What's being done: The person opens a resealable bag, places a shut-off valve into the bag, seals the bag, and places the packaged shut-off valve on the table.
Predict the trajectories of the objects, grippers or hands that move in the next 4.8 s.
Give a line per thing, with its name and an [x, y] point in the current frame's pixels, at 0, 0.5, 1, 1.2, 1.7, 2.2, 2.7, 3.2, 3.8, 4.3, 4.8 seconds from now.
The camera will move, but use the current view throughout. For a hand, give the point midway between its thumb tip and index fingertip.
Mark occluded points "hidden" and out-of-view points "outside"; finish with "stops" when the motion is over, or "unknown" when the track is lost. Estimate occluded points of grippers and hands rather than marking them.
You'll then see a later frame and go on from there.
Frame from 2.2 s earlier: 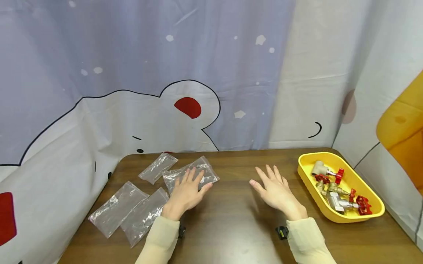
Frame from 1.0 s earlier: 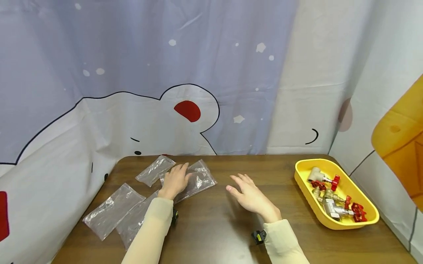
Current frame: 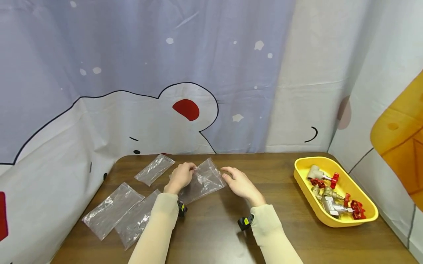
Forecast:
clear resealable plastic bag: [199, 182] [209, 182] [215, 183] [216, 179] [220, 182] [218, 181] [213, 187] [213, 187] [217, 183] [217, 184] [221, 185]
left hand: [196, 169] [204, 169] [207, 167] [205, 159] [219, 173] [207, 177] [201, 180] [198, 180] [206, 170] [205, 163] [212, 170]
right hand: [221, 171] [225, 166] [234, 170] [236, 168] [232, 169] [234, 168] stops

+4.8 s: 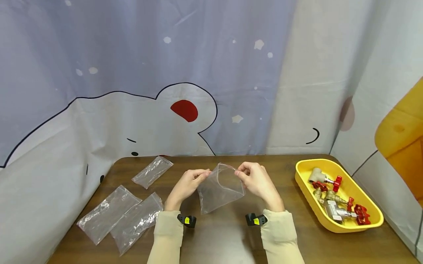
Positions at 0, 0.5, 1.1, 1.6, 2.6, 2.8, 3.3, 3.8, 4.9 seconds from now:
beige shut-off valve with red handwheel: [325, 178] [325, 178] [325, 178] [325, 178] [325, 178] [325, 178] [323, 178] [317, 177] [302, 160]
right hand: [235, 174] [238, 171] [253, 166] [282, 164] [326, 171] [333, 174] [327, 178] [320, 179] [307, 154]

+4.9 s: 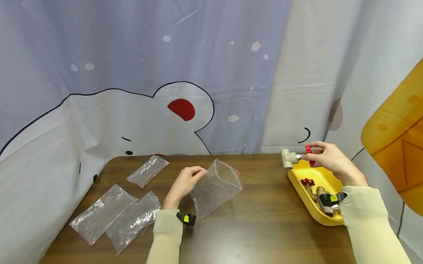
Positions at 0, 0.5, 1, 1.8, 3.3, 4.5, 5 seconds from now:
clear resealable plastic bag: [215, 188] [215, 188] [217, 189] [219, 191] [218, 200] [212, 191] [218, 181]
beige shut-off valve with red handwheel: [297, 157] [279, 157] [259, 164] [243, 170] [226, 182] [225, 181] [216, 185]
left hand: [207, 173] [207, 173] [208, 173] [212, 173] [225, 173] [222, 163] [216, 159]
right hand: [300, 152] [284, 153] [264, 157] [247, 163] [226, 174] [222, 175] [235, 182]

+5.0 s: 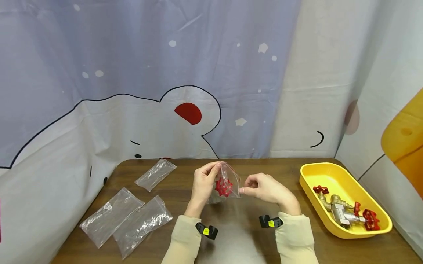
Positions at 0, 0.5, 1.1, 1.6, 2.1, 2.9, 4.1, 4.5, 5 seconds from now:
clear resealable plastic bag: [224, 186] [223, 185] [229, 184] [234, 186] [234, 187] [233, 188] [232, 192] stops
beige shut-off valve with red handwheel: [221, 191] [220, 189] [231, 191] [238, 197] [240, 197] [238, 197] [236, 200] stops
left hand: [222, 163] [218, 161] [217, 162] [216, 170] [215, 173] [212, 171] [219, 173] [220, 174] [222, 174]
right hand: [241, 188] [236, 194] [248, 184] [254, 173] [252, 172] [253, 172] [221, 176] stops

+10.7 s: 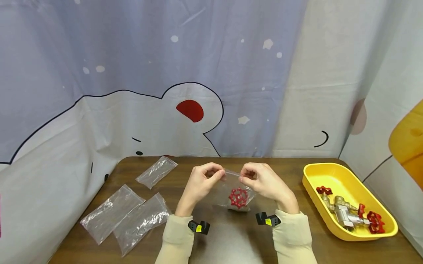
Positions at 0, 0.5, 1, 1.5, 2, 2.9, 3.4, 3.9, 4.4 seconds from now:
right hand: [240, 179] [237, 179] [239, 181] [240, 182] [243, 184] [246, 184] [249, 185] stops

